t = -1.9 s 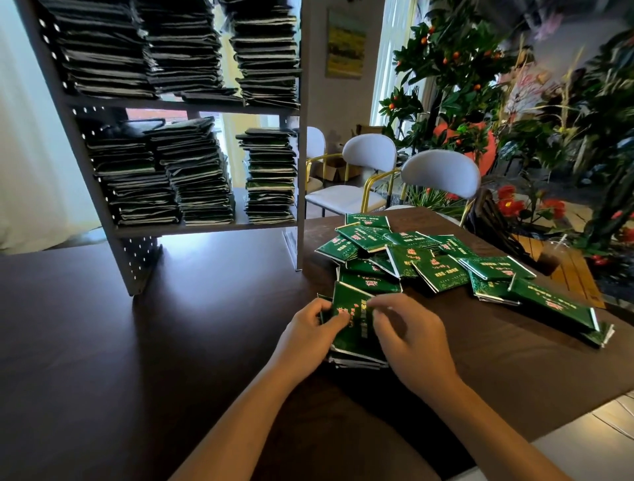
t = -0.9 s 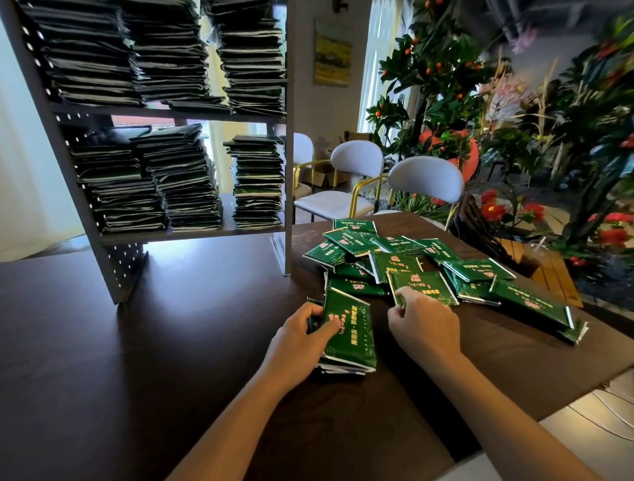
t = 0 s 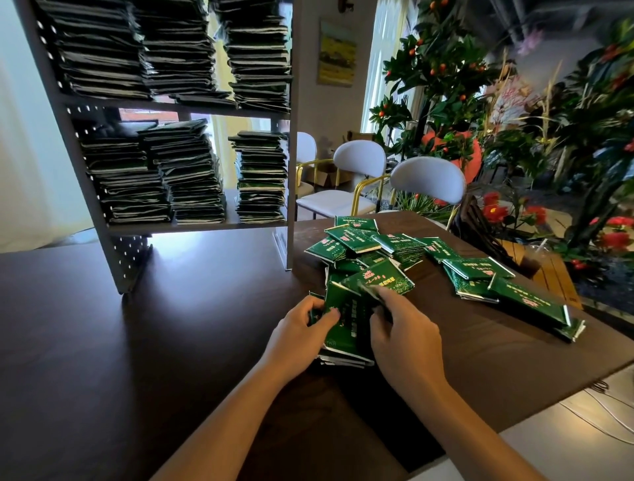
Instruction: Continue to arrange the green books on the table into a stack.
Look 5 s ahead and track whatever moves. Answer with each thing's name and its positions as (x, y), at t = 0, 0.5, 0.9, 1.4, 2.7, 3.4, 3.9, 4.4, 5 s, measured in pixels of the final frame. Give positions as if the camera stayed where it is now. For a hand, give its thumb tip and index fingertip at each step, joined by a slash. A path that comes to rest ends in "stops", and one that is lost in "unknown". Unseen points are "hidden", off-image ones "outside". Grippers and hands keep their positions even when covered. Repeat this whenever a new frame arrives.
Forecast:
stack of green packets: (346, 329) (346, 333) (343, 330) (342, 331) (378, 347) (378, 346) (372, 346) (368, 310) (363, 317)
green packet: (374, 296) (350, 315) (343, 310) (339, 315) hidden hidden hidden hidden hidden
green packet: (379, 278) (381, 276) (386, 280) (389, 279) (382, 336) (380, 335) hidden hidden hidden
green packet: (528, 300) (528, 300) (528, 300) (528, 300) (527, 303) (450, 308) (369, 312) (382, 328) (368, 339)
left hand: (338, 305)/(339, 310) (332, 306)/(332, 309) (319, 303)/(328, 278) (338, 316)/(333, 291) (365, 326)/(363, 309) (364, 325)/(366, 311) (367, 325)/(365, 310) (358, 331)/(332, 262) (362, 356)/(355, 294)
right hand: (376, 307)/(370, 284) (378, 300)/(366, 282) (359, 303)/(363, 270) (385, 284)/(382, 266) (497, 310)/(494, 290) (408, 292)/(399, 286) (380, 305)/(376, 272) (381, 323)/(399, 265) (370, 353)/(396, 266)

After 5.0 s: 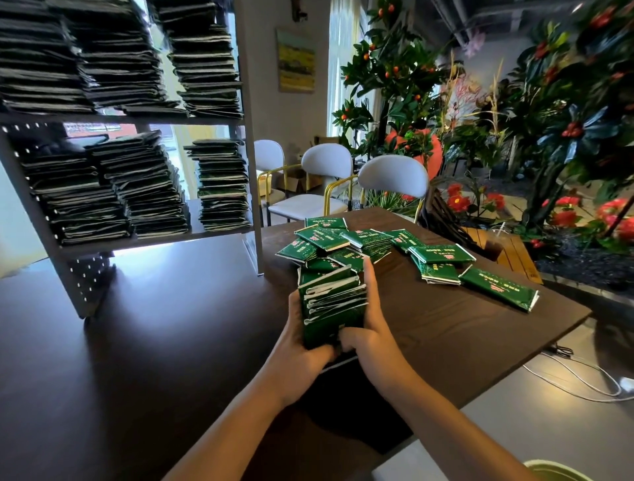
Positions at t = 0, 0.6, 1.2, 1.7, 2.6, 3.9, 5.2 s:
stack of green packets: (333, 309) (346, 343) (346, 344) (346, 344) (342, 349) (330, 339) (329, 336)
green packet: (499, 288) (499, 288) (502, 289) (470, 292) (340, 305) (320, 320) (317, 314)
left hand: (335, 348)/(324, 288) (341, 333)/(297, 274) (353, 331)/(314, 280) (352, 329)/(316, 282) (347, 315)/(314, 274) (324, 312)/(305, 283) (321, 312)/(298, 285)
right hand: (341, 343)/(359, 257) (357, 300)/(367, 269) (447, 289)/(468, 275) (390, 302)/(394, 286) (335, 320)/(328, 294) (341, 293)/(334, 275) (347, 298)/(337, 281)

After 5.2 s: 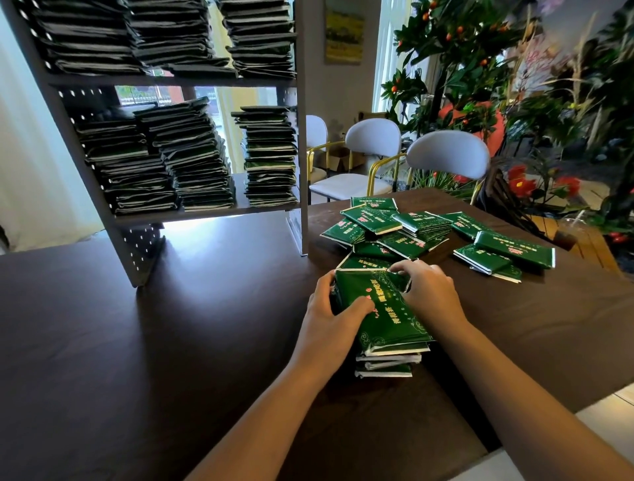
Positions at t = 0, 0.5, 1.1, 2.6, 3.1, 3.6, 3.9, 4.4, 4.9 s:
green packet: (369, 265) (365, 264) (379, 258) (370, 291) (374, 295) (385, 303) stops
green packet: (481, 258) (481, 258) (481, 258) (481, 258) (481, 258) (481, 258) (484, 259) (458, 284) (450, 280)
green packet: (506, 272) (506, 272) (506, 272) (506, 272) (506, 272) (506, 272) (508, 272) (476, 295) (453, 290)
left hand: (375, 303)/(347, 269) (374, 301)/(348, 271) (374, 300)/(350, 271) (358, 278)/(350, 263) (354, 271)/(354, 266) (362, 284)/(352, 270) stops
right hand: (400, 287)/(388, 268) (394, 282)/(386, 267) (401, 254)/(396, 270) (366, 318)/(374, 301) (355, 326)/(368, 316) (420, 281)/(414, 270) (446, 271)/(457, 254) (425, 325)/(412, 283) (430, 300)/(417, 277)

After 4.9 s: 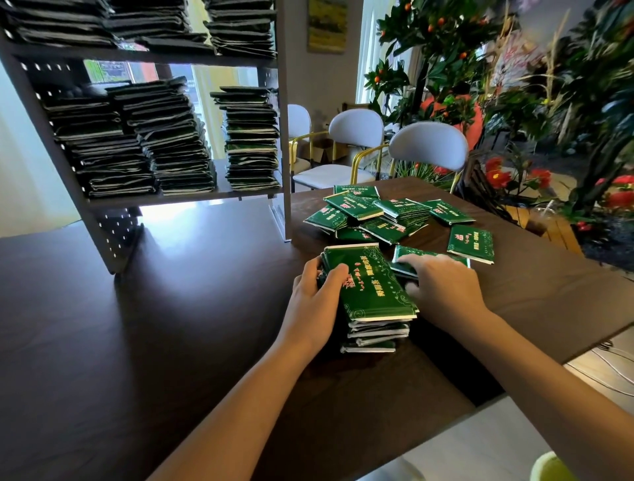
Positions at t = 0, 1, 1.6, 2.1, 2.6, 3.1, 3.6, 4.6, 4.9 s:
stack of green packets: (369, 305) (371, 308) (373, 311) (373, 311) (375, 309) (376, 301) (380, 296) (373, 295) (376, 292)
green packet: (428, 261) (368, 253) (375, 246) (365, 251) (376, 269) (379, 272) (398, 311) (380, 295) (383, 291)
green packet: (431, 271) (384, 284) (380, 288) (374, 285) (370, 298) hidden hidden hidden hidden
left hand: (344, 265)/(337, 254) (331, 255)/(340, 254) (341, 264)/(339, 255) (345, 255)/(345, 254) (349, 268)/(350, 264) (364, 255)/(315, 237) (393, 325)/(331, 224) (386, 324)/(363, 253) (386, 286)/(360, 245)
right hand: (410, 281)/(397, 260) (407, 306)/(375, 271) (372, 297)/(347, 272) (364, 285)/(345, 243) (375, 265)/(365, 235) (380, 268)/(380, 261) (402, 322)/(399, 233) (396, 306)/(391, 232) (393, 297)/(389, 246)

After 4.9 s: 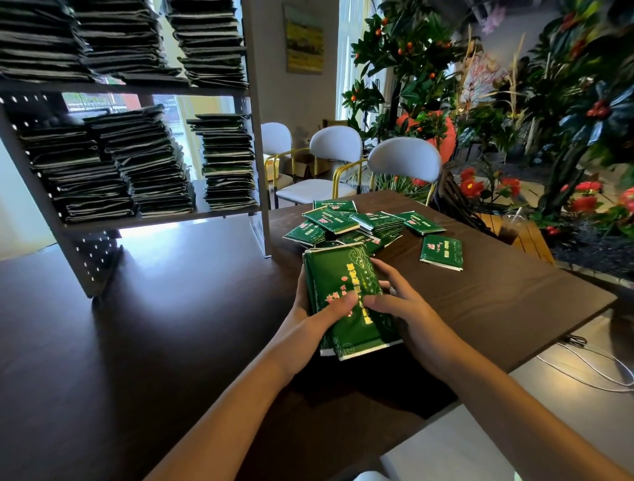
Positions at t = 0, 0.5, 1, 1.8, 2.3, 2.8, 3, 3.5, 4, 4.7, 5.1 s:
stack of green packets: (349, 303) (346, 300) (348, 303) (347, 303) (343, 303) (335, 297) (336, 295) (334, 296) (323, 304) (322, 296) (312, 295)
green packet: (442, 252) (442, 252) (442, 252) (442, 252) (442, 252) (436, 252) (405, 269) (389, 262) (319, 264) (309, 261) (301, 265)
green packet: (353, 301) (349, 295) (351, 300) (350, 300) (345, 297) (338, 291) (338, 290) (336, 290) hidden hidden hidden
left hand: (357, 296)/(333, 259) (346, 293)/(319, 261) (334, 291)/(316, 278) (353, 287)/(312, 251) (344, 293)/(321, 259) (333, 282)/(309, 257) (332, 282)/(310, 259) (334, 281)/(310, 257) (309, 267)/(310, 252) (314, 269)/(297, 254) (300, 277)/(295, 262)
right hand: (363, 306)/(359, 258) (368, 290)/(353, 271) (365, 302)/(353, 272) (366, 304)/(358, 272) (369, 281)/(354, 276) (395, 267)/(408, 253) (376, 284)/(377, 283) (400, 277)/(399, 267) (321, 298)/(310, 267) (342, 236)/(333, 240) (329, 236)/(328, 216)

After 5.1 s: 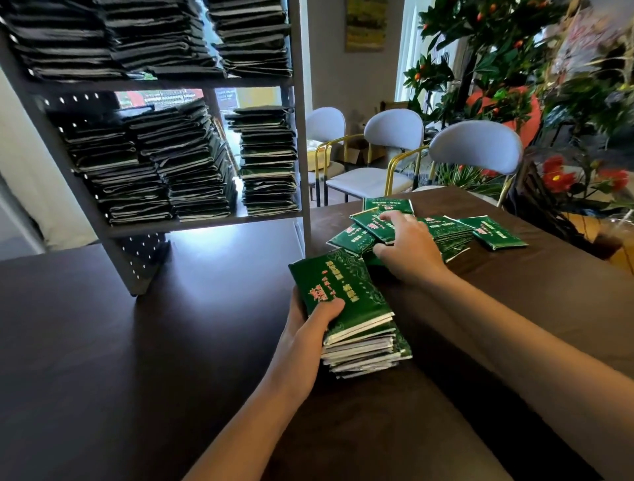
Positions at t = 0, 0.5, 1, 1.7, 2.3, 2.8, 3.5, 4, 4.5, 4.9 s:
stack of green packets: (354, 327) (354, 324) (347, 325) (357, 326) (359, 330) (355, 324) (360, 324) (358, 326) (365, 314) (377, 313)
green packet: (378, 224) (374, 227) (336, 288) (350, 290) (350, 294) hidden hidden hidden hidden hidden
green packet: (353, 239) (353, 239) (353, 239) (361, 232) (355, 235) (338, 277) (344, 280) hidden hidden hidden
green packet: hidden hidden hidden hidden hidden (364, 236) (380, 213) (351, 279) (364, 276) (378, 281)
left hand: (341, 305)/(337, 283) (343, 303)/(339, 277) (295, 280)/(340, 278) (315, 282)/(329, 273) (310, 282)/(338, 278) (320, 284)/(337, 278) (328, 292)/(327, 271) (298, 278)/(334, 278) (355, 274)/(365, 278) (372, 278)/(374, 277)
right hand: (379, 249)/(379, 224) (385, 225)/(383, 212) (332, 326)/(317, 288) (364, 246)/(343, 237) (376, 248)/(357, 234) (366, 245)/(354, 223) (385, 221)/(372, 209) (392, 307)/(334, 269) (371, 260)/(349, 275) (418, 241)/(403, 251)

